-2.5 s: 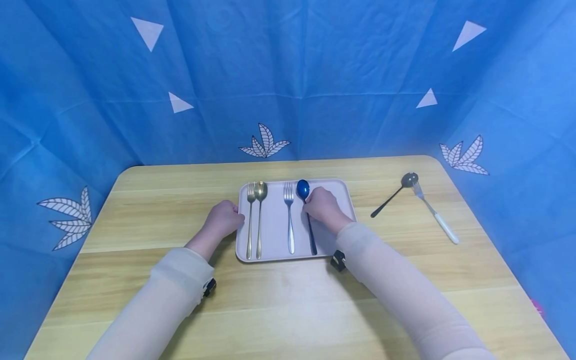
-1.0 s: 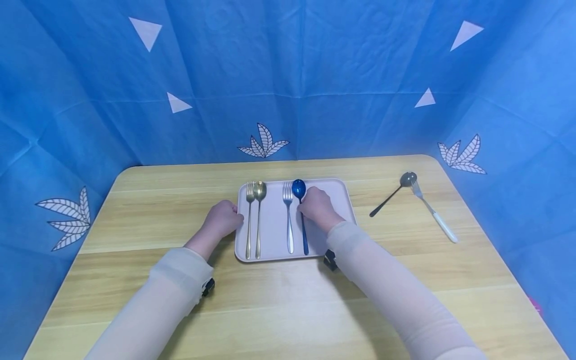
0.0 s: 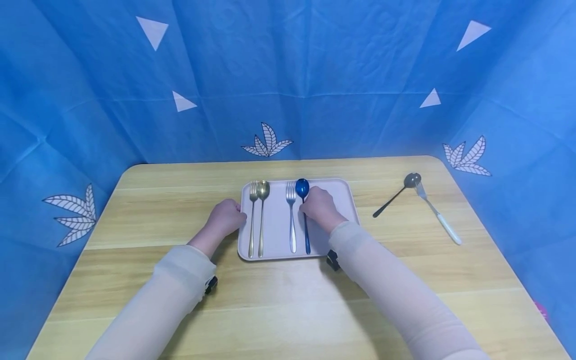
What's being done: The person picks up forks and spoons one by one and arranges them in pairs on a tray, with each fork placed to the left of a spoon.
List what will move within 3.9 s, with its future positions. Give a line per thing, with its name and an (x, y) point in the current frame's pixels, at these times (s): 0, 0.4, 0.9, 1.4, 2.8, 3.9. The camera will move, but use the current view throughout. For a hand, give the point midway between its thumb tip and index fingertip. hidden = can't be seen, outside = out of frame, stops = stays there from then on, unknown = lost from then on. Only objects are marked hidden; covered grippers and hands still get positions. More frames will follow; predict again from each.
right hand: (301, 209) (302, 210) (302, 208) (302, 208) (315, 209) (354, 198)

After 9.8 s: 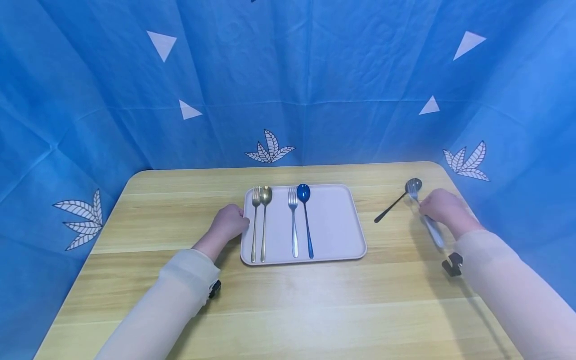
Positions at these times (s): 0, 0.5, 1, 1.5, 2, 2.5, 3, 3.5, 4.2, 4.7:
white-handled fork: (426, 217) (416, 214) (407, 214) (396, 215) (388, 216) (379, 216) (371, 216) (363, 217) (350, 220) (344, 222)
right hand: (421, 215) (410, 212) (399, 209) (390, 209) (381, 210) (372, 215) (364, 212) (357, 213) (347, 218) (341, 220)

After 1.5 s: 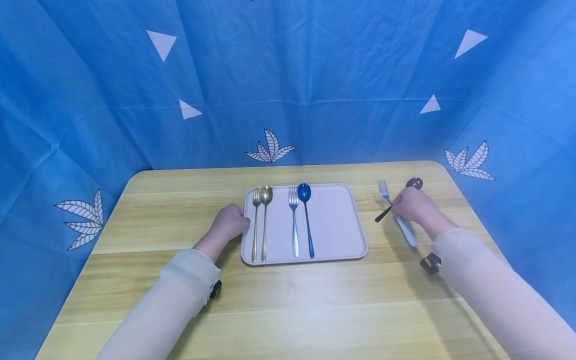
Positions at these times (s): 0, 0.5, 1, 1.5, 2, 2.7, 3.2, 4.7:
white-handled fork: (397, 214) (389, 215) (380, 216) (372, 216) (364, 216) (351, 219) (345, 221) (338, 221)
right hand: (391, 209) (382, 210) (373, 214) (365, 212) (357, 213) (347, 218) (341, 219) (335, 220)

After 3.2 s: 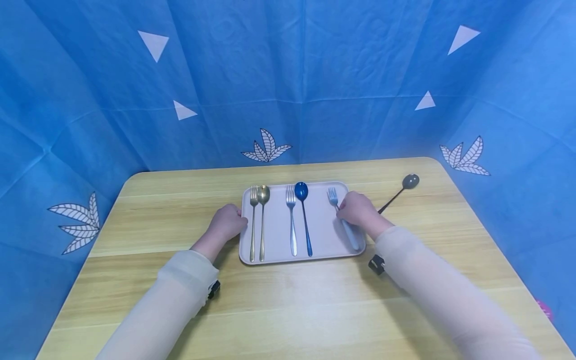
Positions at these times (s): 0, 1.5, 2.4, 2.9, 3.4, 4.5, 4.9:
right hand: (339, 217) (332, 218) (333, 216) (339, 211) (348, 208) (366, 206) (371, 206)

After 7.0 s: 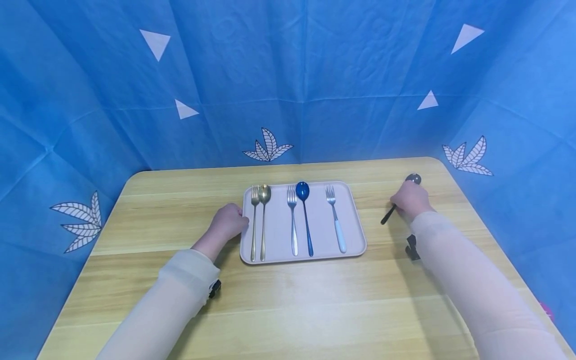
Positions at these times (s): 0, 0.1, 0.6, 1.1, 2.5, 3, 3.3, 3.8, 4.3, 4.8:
black spoon: (400, 199) (400, 199) (400, 199) (401, 199) (400, 201) (397, 202) (395, 203) (392, 203) (389, 203) (384, 202)
right hand: (394, 205) (395, 205) (398, 201) (399, 200) (398, 200) (394, 202) (392, 203) (389, 203) (385, 202) (381, 201)

